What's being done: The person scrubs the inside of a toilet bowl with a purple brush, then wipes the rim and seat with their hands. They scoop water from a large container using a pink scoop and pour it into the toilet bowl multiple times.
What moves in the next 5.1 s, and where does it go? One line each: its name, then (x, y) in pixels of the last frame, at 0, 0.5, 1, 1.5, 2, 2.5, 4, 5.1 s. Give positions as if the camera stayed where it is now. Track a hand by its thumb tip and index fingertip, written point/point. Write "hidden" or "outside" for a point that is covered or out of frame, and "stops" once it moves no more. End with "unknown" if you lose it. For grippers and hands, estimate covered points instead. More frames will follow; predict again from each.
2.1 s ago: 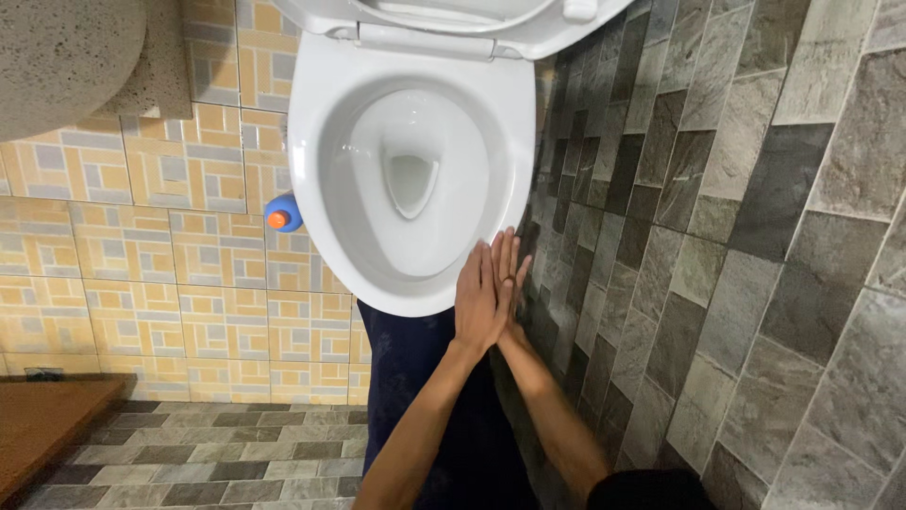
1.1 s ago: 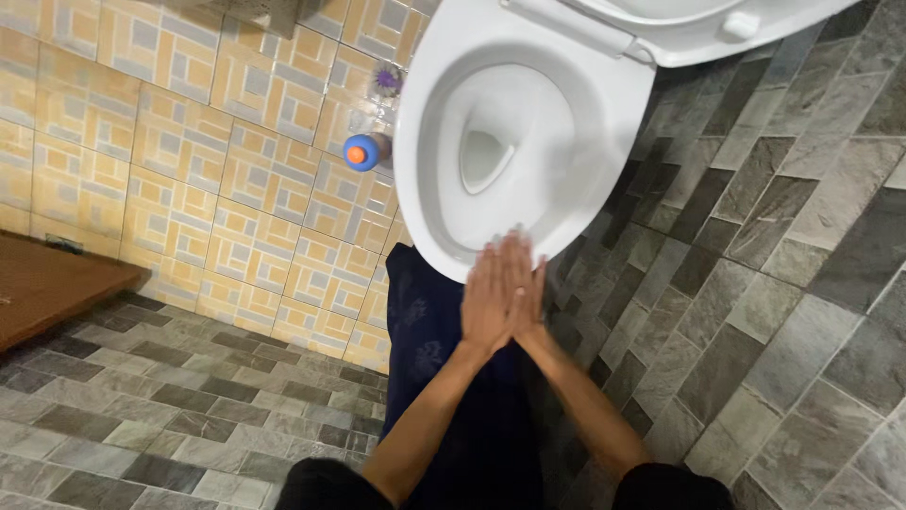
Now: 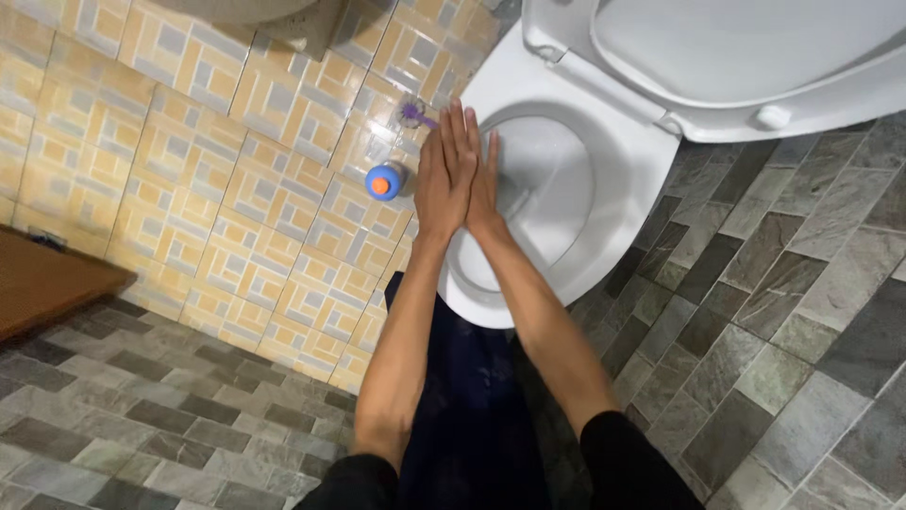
left hand: (471, 160)/(440, 130) (497, 146)/(461, 109) (532, 142)/(494, 94) (559, 122)/(538, 63) (566, 103)/(542, 48) (589, 107)/(547, 55) (558, 70)/(534, 21) (554, 96)/(546, 41)
right hand: (438, 162)/(450, 114) (459, 145)/(473, 99) (491, 138)/(502, 94) (506, 113)/(539, 71) (515, 100)/(542, 61) (538, 111)/(551, 70) (503, 82)/(537, 27) (506, 106)/(548, 56)

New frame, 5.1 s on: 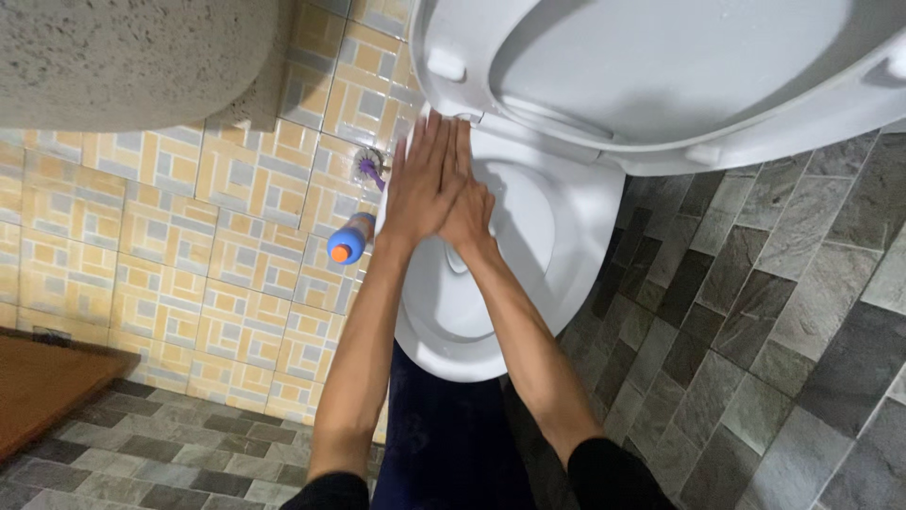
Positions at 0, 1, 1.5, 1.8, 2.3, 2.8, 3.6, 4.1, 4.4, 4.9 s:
left hand: (465, 173)/(449, 121) (483, 163)/(457, 117) (604, 232)/(587, 185) (603, 226)/(595, 180) (604, 230)/(596, 188) (606, 233)/(596, 188) (548, 183)/(541, 145) (529, 184)/(515, 139) (576, 210)/(567, 164) (566, 201)/(575, 162)
right hand: (426, 183)/(457, 131) (447, 171)/(464, 119) (563, 219)/(596, 183) (575, 215)/(605, 180) (579, 206)/(603, 171) (572, 207)/(604, 169) (555, 201)/(585, 157) (514, 198)/(531, 156) (543, 198)/(570, 163) (547, 198)/(585, 159)

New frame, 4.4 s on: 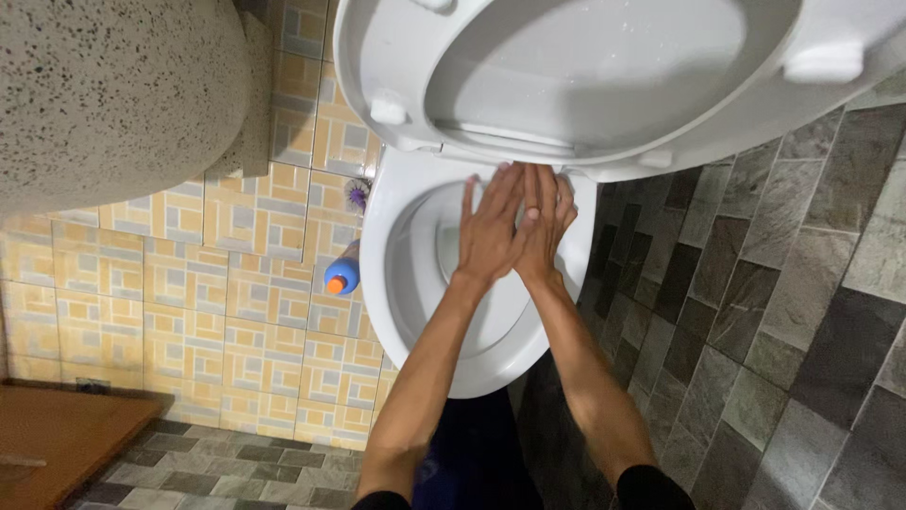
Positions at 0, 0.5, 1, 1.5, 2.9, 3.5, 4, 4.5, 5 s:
left hand: (532, 212)/(516, 168) (519, 205)/(523, 165) (526, 219)/(532, 172) (504, 212)/(493, 163) (398, 155)/(372, 116) (365, 148)/(364, 111) (361, 148)/(370, 118) (359, 135)/(353, 116) (366, 139)/(382, 121)
right hand: (502, 203)/(523, 165) (504, 203)/(534, 161) (510, 207)/(548, 168) (486, 207)/(531, 161) (404, 158)/(383, 102) (379, 154)/(342, 109) (390, 166)/(355, 123) (389, 160)/(351, 104) (413, 135)/(360, 64)

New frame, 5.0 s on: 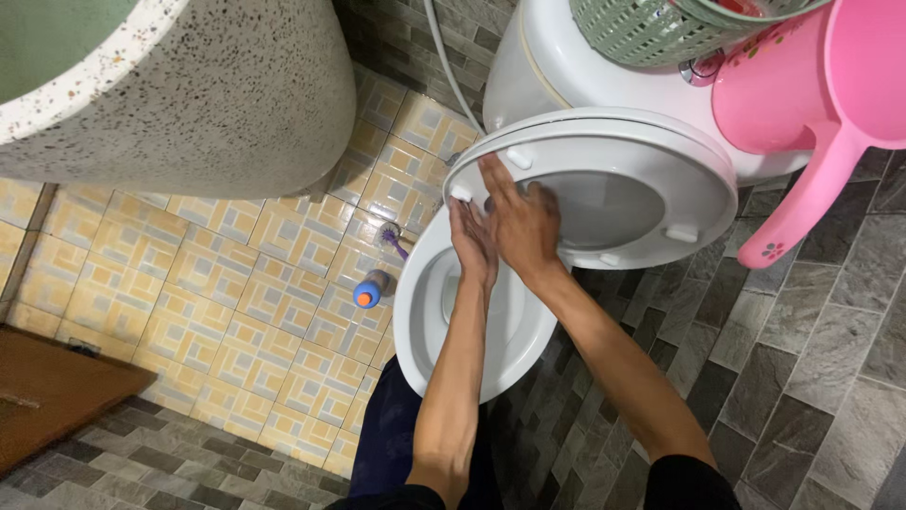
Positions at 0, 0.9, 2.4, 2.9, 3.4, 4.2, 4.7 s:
left hand: (454, 206)/(459, 193) (452, 204)/(462, 193) (535, 194)/(520, 153) (532, 185)/(511, 149) (529, 179)/(505, 144) (632, 219)/(620, 164) (606, 202)/(587, 153)
right hand: (496, 214)/(482, 168) (485, 206)/(472, 165) (539, 193)/(555, 143) (543, 195)/(550, 141) (549, 183)/(564, 127) (591, 210)/(640, 165) (612, 217)/(693, 182)

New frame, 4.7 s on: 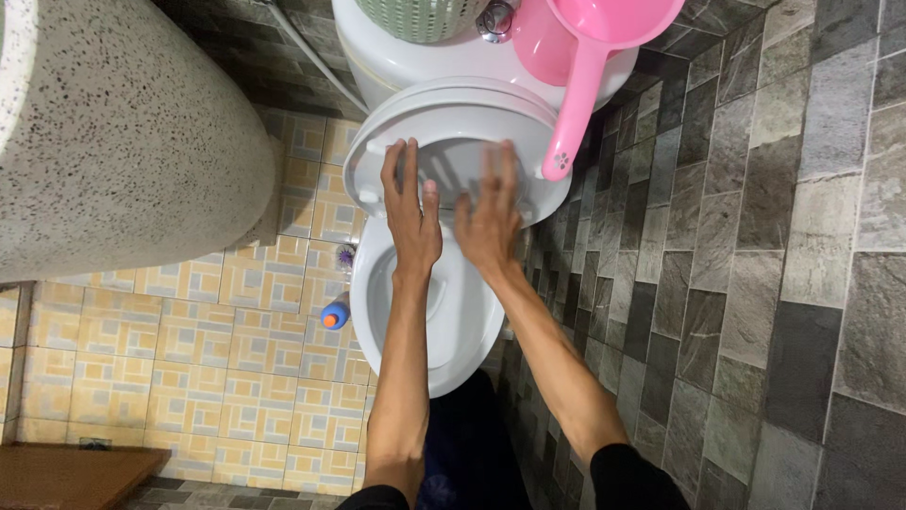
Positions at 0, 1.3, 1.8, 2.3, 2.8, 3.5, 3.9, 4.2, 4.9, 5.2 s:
left hand: (430, 181)/(411, 142) (532, 196)/(526, 150) (548, 223)/(542, 188) (544, 215)/(541, 188) (552, 233)/(544, 191) (549, 234)/(546, 196) (544, 240)/(543, 203) (528, 252)/(522, 222) (527, 253)/(525, 224) (508, 257)/(509, 229)
right hand: (464, 189)/(503, 140) (490, 202)/(529, 161) (525, 202)/(569, 169) (539, 211)/(562, 174) (500, 215)/(557, 184) (513, 226)/(551, 189) (516, 229)/(557, 197) (523, 246)/(553, 204) (522, 245)/(559, 212) (504, 240)/(548, 218)

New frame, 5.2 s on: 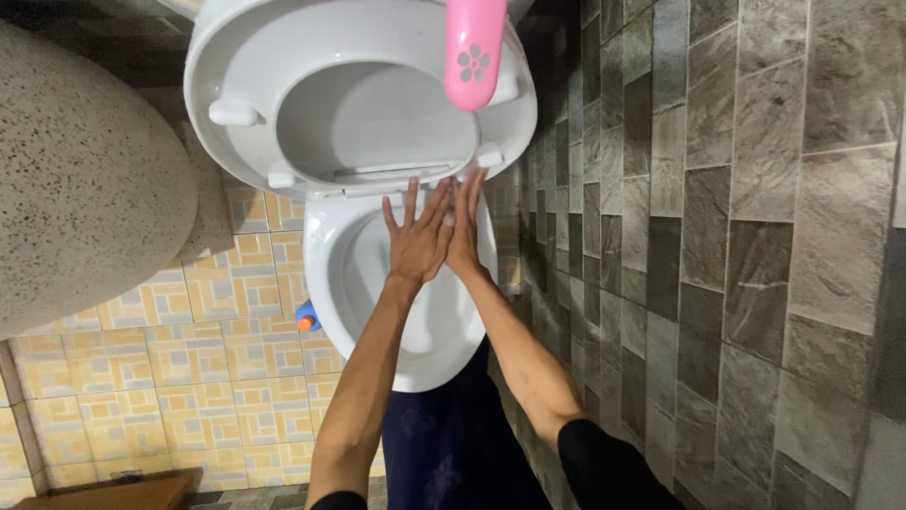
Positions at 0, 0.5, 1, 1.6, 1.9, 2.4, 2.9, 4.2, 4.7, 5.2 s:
white toilet seat: (368, 108) (368, 108) (368, 108) (294, 179) (310, 294) (335, 353) (371, 337) (359, 358) (364, 360) (370, 348)
left hand: (448, 220)/(446, 189) (453, 212)/(437, 183) (380, 155)/(374, 127) (235, 113)/(251, 142) (282, 305)/(287, 314) (317, 416)/(326, 429) (351, 402)/(370, 401) (366, 442)/(362, 413) (378, 439)/(363, 408) (388, 440)/(366, 413)
right hand: (439, 203)/(483, 167) (443, 207)/(472, 171) (404, 161)/(399, 129) (331, 103)/(324, 117) (372, 306)/(368, 309) (389, 403)/(386, 410) (408, 399)/(405, 404) (399, 424)/(394, 432) stops

